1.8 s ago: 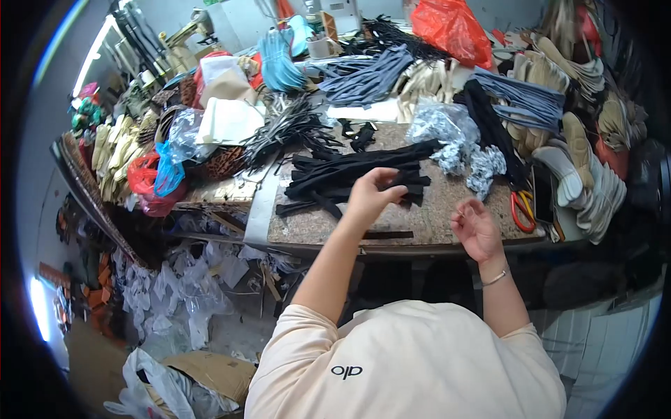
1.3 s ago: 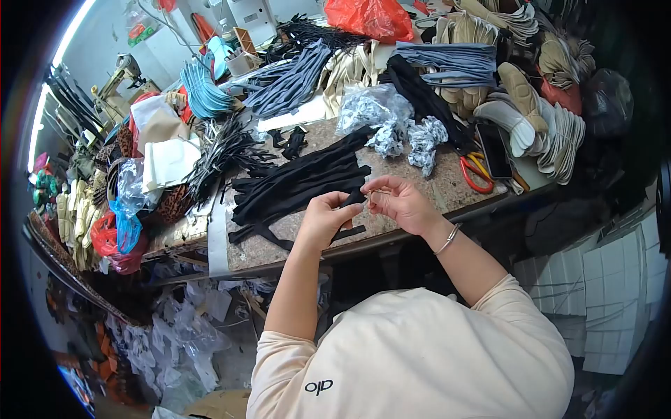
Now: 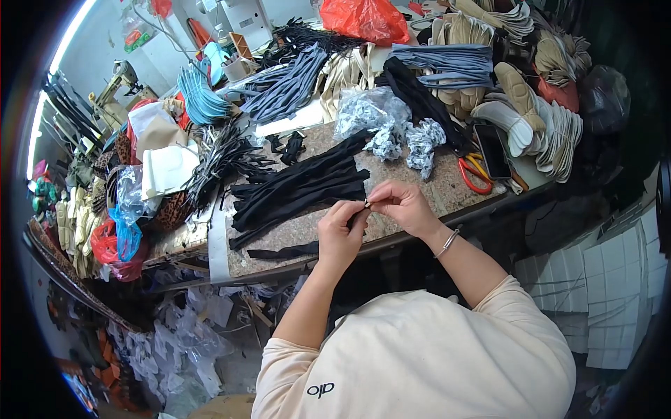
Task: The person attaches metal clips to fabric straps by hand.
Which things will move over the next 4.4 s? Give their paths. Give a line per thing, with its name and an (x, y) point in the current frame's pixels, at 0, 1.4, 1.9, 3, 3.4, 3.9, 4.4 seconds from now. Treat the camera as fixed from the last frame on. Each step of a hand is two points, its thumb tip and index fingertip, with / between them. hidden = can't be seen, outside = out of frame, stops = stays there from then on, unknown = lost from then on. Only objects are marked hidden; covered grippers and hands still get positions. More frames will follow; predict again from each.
black fabric strap: (308, 248) (390, 207) (391, 263) (380, 247) (386, 252) (353, 226) (311, 211)
small metal clip: (367, 204) (415, 148) (395, 239) (377, 214) (382, 227) (305, 183) (232, 152)
left hand: (366, 215)/(365, 207) (371, 262)/(378, 257) (379, 232)/(389, 221) (374, 228)/(370, 215) (375, 234)/(374, 221) (302, 194)/(289, 185) (228, 157)/(225, 154)
right hand: (374, 208)/(371, 201) (422, 156)/(419, 151) (396, 233)/(395, 232) (388, 222)/(382, 214) (393, 231)/(385, 226) (358, 253)/(349, 242) (364, 258)/(359, 263)

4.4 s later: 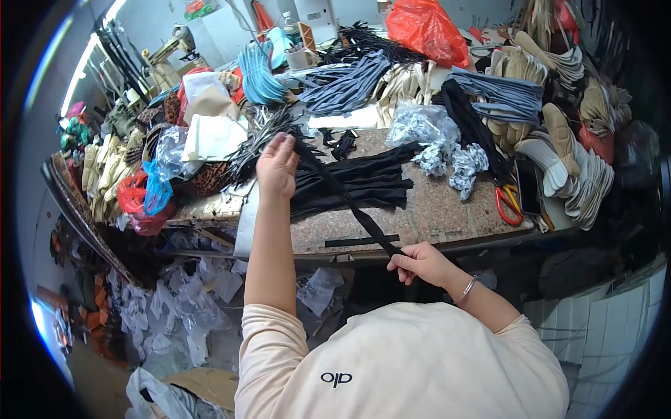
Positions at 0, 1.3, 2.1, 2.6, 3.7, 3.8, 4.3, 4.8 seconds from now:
black fabric strap: (353, 207) (368, 277) (401, 247) (405, 216) (380, 204) (387, 208) (395, 218) (396, 225)
small metal clip: hidden hidden hidden (422, 198) (393, 195) (405, 201) (435, 188) (416, 204)
small clear plastic wrapper: hidden hidden (465, 175) (422, 199) (400, 247) (398, 256) (407, 255) hidden
left hand: (283, 140)/(280, 137) (297, 258)/(288, 236) (404, 256)/(409, 251) (417, 206)/(416, 205) (393, 199)/(394, 189) (400, 204)/(402, 194) (404, 208)/(406, 195) (408, 221)/(411, 194)
right hand: (395, 261)/(389, 265) (400, 273)/(404, 284) (466, 182)/(465, 177) (425, 198)/(423, 194) (423, 226)/(422, 222) (423, 218)/(423, 213) (440, 195)/(439, 187) (426, 212)/(426, 206)

